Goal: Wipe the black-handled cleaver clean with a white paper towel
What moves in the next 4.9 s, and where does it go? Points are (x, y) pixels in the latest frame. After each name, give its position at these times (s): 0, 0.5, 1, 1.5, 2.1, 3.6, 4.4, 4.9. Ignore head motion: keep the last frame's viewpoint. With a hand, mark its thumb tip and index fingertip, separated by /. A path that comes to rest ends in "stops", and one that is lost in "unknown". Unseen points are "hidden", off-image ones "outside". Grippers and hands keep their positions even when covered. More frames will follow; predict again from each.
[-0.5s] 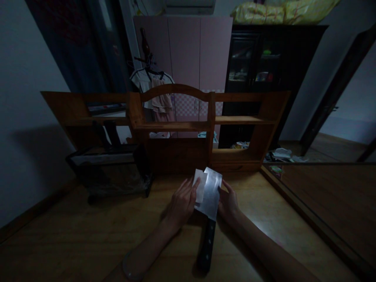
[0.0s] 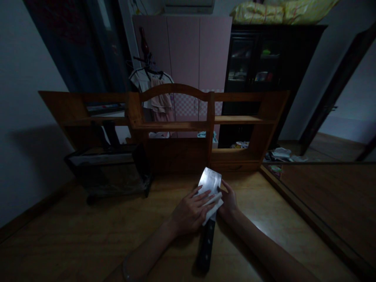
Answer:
white paper towel: (212, 206) (205, 197) (210, 204) (202, 195) (208, 202) (200, 187) (211, 214) (204, 196)
left hand: (207, 212)/(221, 203) (201, 199)/(212, 191) (204, 206)/(217, 201) (195, 194)/(207, 189) (203, 202)/(215, 199) (197, 198)/(209, 188) (207, 216)/(220, 217) (198, 202)/(210, 192)

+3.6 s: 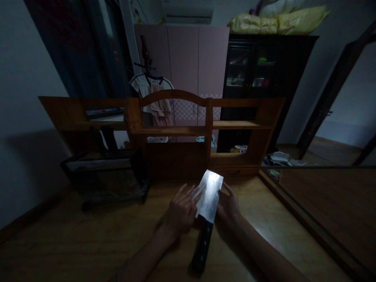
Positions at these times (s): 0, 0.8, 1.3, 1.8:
white paper towel: (199, 193) (209, 222) (202, 203) (208, 204)
left hand: (195, 204)/(207, 194) (205, 224)/(218, 224) (196, 209)/(208, 199) (208, 219)/(215, 200)

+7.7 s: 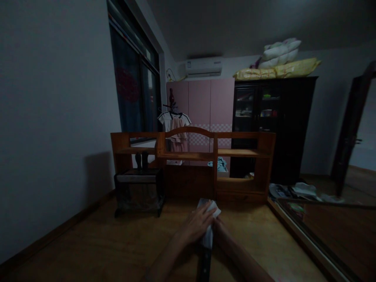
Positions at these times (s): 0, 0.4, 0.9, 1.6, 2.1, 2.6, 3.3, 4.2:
black-handled cleaver: (207, 239) (207, 239) (206, 239) (203, 236) (203, 227) (202, 227) (203, 235) (207, 238)
white paper towel: (212, 210) (212, 212) (203, 206) (212, 214) (206, 211) (199, 208) (202, 220) (207, 222)
left hand: (212, 218)/(217, 208) (208, 221)/(217, 212) (207, 213)/(209, 203) (209, 224)/(215, 212) (207, 222)/(209, 207) (200, 214)/(202, 205) (204, 219)/(208, 209) (208, 224)/(216, 214)
right hand: (208, 217)/(209, 211) (208, 217)/(208, 210) (216, 211)/(210, 209) (217, 204)/(208, 210) (212, 203)/(204, 206) (211, 206)/(204, 210) (213, 207)/(207, 209) (218, 206)/(210, 207)

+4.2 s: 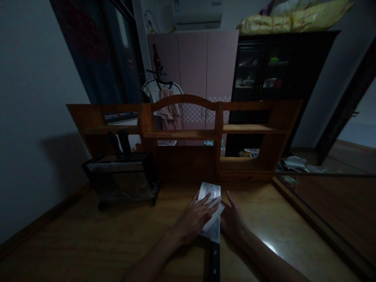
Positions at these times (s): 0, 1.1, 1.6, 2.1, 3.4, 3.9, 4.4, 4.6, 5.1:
white paper towel: (212, 213) (208, 208) (204, 203) (208, 203) (209, 209) stops
left hand: (214, 216)/(222, 204) (211, 216)/(218, 200) (207, 209)/(211, 194) (208, 211)/(214, 195) (210, 212)/(215, 199) unknown

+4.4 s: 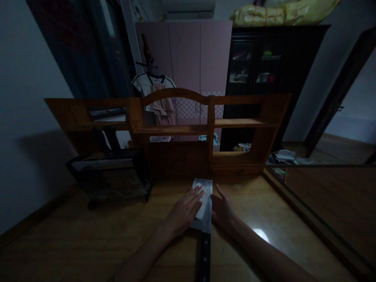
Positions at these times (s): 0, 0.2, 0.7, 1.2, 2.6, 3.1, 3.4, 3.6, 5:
white paper towel: (201, 201) (201, 202) (200, 201) (199, 201) (201, 202) (205, 209) (202, 200) (195, 194) (205, 214)
left hand: (201, 205)/(207, 192) (201, 204)/(207, 193) (201, 203)/(205, 190) (198, 198)/(203, 189) (200, 202)/(208, 192) (202, 211)/(213, 199) (202, 205)/(207, 193) (197, 200)/(199, 186) (202, 210)/(215, 205)

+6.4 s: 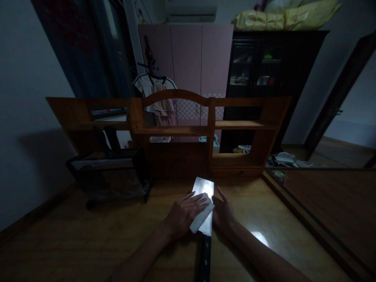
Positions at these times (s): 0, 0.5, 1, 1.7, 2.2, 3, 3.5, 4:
white paper towel: (202, 214) (195, 205) (201, 218) (198, 211) (197, 212) (200, 204) (196, 202) (201, 212)
left hand: (199, 210)/(211, 205) (190, 199)/(202, 192) (198, 211)/(212, 212) (195, 206)/(207, 204) (195, 206)/(207, 205) (196, 205)/(206, 194) (193, 201)/(202, 194) (198, 206)/(210, 202)

